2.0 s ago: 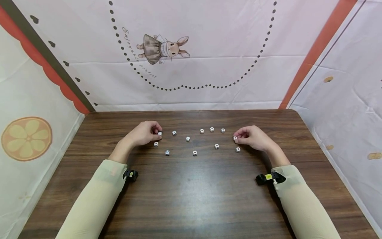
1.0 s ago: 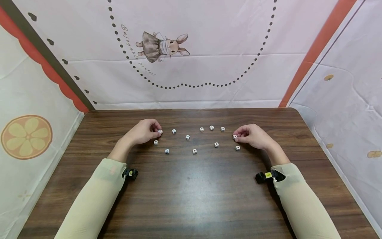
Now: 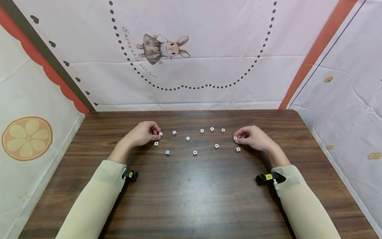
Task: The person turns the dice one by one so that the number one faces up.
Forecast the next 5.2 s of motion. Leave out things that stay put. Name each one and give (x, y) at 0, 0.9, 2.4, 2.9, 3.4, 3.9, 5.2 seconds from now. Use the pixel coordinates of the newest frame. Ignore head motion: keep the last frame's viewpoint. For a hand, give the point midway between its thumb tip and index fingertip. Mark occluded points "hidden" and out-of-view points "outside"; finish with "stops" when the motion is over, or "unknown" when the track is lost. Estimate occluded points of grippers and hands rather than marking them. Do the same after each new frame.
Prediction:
left hand: (157, 135) (158, 136) (157, 136) (161, 134) (171, 132) (174, 135) (170, 133)

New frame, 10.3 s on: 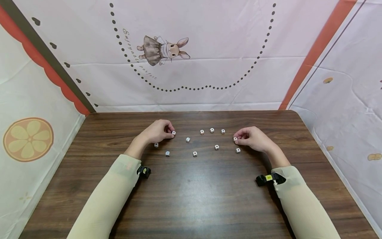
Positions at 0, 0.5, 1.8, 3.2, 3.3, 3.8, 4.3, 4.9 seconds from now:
left hand: (170, 134) (170, 135) (187, 140) (183, 140) stops

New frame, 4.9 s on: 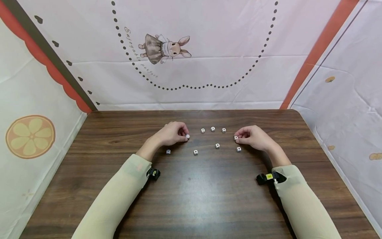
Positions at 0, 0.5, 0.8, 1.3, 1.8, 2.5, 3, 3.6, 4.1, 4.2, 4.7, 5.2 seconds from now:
left hand: (185, 137) (184, 138) (184, 139) (186, 138) (186, 139) (185, 137) (185, 138) (185, 136) (177, 131) (174, 132) (165, 146) (166, 152)

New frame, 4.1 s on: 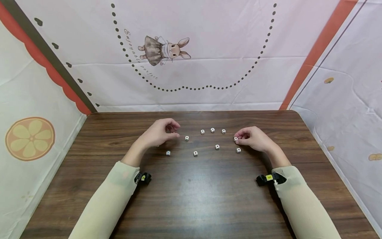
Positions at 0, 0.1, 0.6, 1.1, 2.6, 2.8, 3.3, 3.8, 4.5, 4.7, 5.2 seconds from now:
left hand: (176, 132) (174, 133) (165, 147) (166, 153) (163, 155) (162, 155) (165, 154) (166, 153) (164, 154) (163, 154) (167, 154)

